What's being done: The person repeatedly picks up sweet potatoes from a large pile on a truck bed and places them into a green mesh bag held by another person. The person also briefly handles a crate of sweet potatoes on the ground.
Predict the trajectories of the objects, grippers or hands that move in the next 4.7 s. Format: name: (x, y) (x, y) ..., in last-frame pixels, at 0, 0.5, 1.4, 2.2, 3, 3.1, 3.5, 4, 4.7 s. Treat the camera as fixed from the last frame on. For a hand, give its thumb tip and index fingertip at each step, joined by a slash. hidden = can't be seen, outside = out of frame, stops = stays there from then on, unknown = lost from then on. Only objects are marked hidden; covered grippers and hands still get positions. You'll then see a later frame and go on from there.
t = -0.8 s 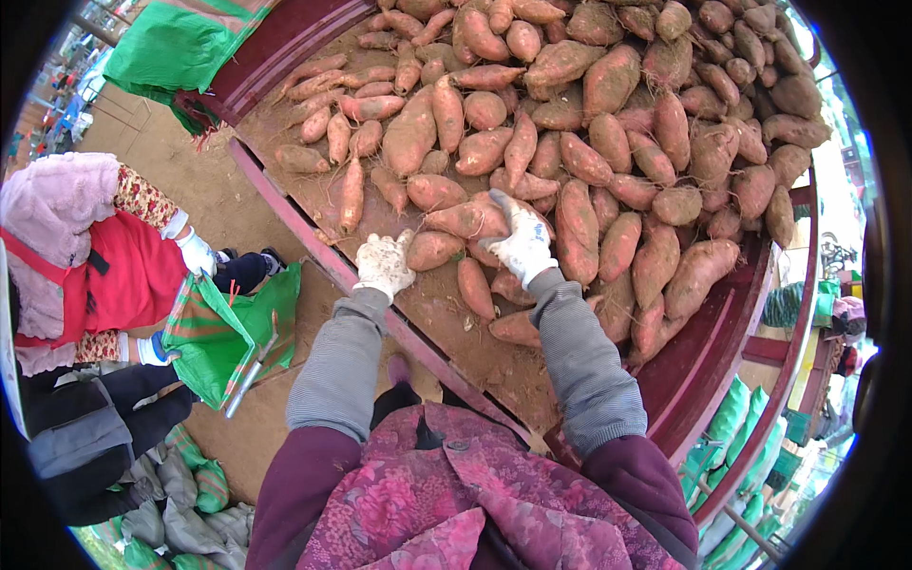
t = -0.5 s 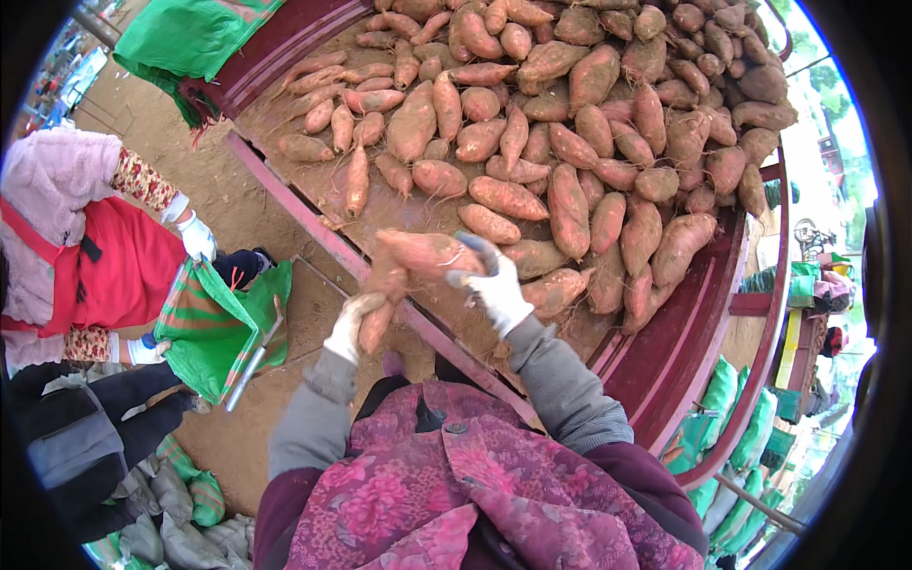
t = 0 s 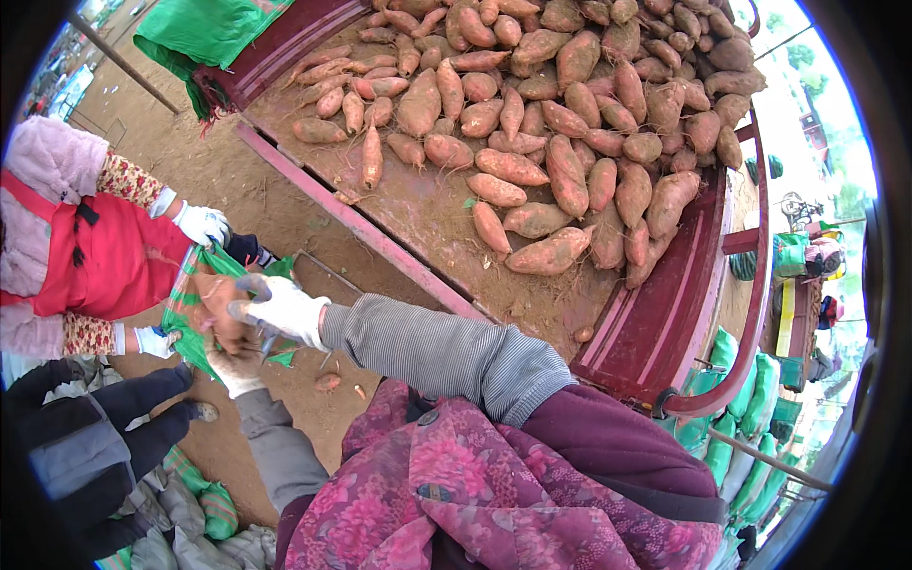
plump reddish sweet potato: (510, 167) (510, 167) (493, 184) (138, 291) hidden hidden hidden hidden hidden
slender pink sweet potato: (496, 190) (496, 190) (489, 193) (216, 308) hidden hidden hidden hidden hidden
slender orange-pink sweet potato: (490, 228) (485, 219) (475, 201) (212, 336) hidden hidden hidden hidden hidden
large muddy sweet potato: (536, 219) (536, 219) (536, 219) (536, 219) (549, 221) (551, 222) (482, 257) (275, 329) hidden
large pointed sweet potato: (550, 252) (550, 252) (550, 252) (550, 252) (553, 251) (554, 251) (521, 267) (305, 305) (215, 312)
left hand: (208, 330)/(219, 312) (332, 256)/(328, 250) (460, 208)/(459, 197) (207, 334)/(216, 316) (517, 239)/(537, 211) (517, 242)/(534, 209) (461, 280)/(465, 256) (271, 366)/(287, 327) (233, 335)/(226, 340)
right hand: (235, 308)/(241, 286) (471, 215)/(478, 205) (487, 198)/(505, 197) (307, 319)/(302, 294) (535, 251)/(554, 263) (537, 251)/(552, 260) (532, 270)/(513, 263) (334, 272)/(312, 278) (234, 310)/(245, 299)

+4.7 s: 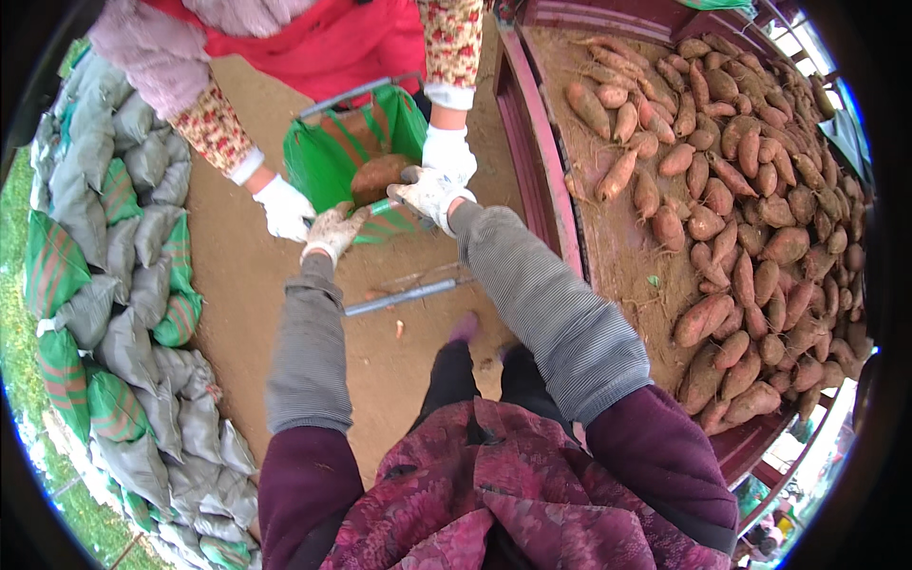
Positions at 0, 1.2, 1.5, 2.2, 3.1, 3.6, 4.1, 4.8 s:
small pink sweet potato: (379, 298) (379, 298) (379, 298) (379, 298) (310, 327) (251, 413) (470, 187) hidden
left hand: (364, 208)/(345, 203) (400, 447)/(386, 434) (408, 473)/(398, 467) (384, 423)/(382, 409) (388, 399)/(397, 394) (279, 407)/(290, 389) (269, 419)/(283, 408) (209, 414)/(222, 404)
right hand: (392, 190)/(407, 187) (505, 382)/(505, 356) (524, 387)/(524, 364) (397, 364)/(400, 347) (316, 315)/(317, 328) (247, 404)/(261, 390) (492, 169)/(478, 165) (268, 294)/(280, 293)

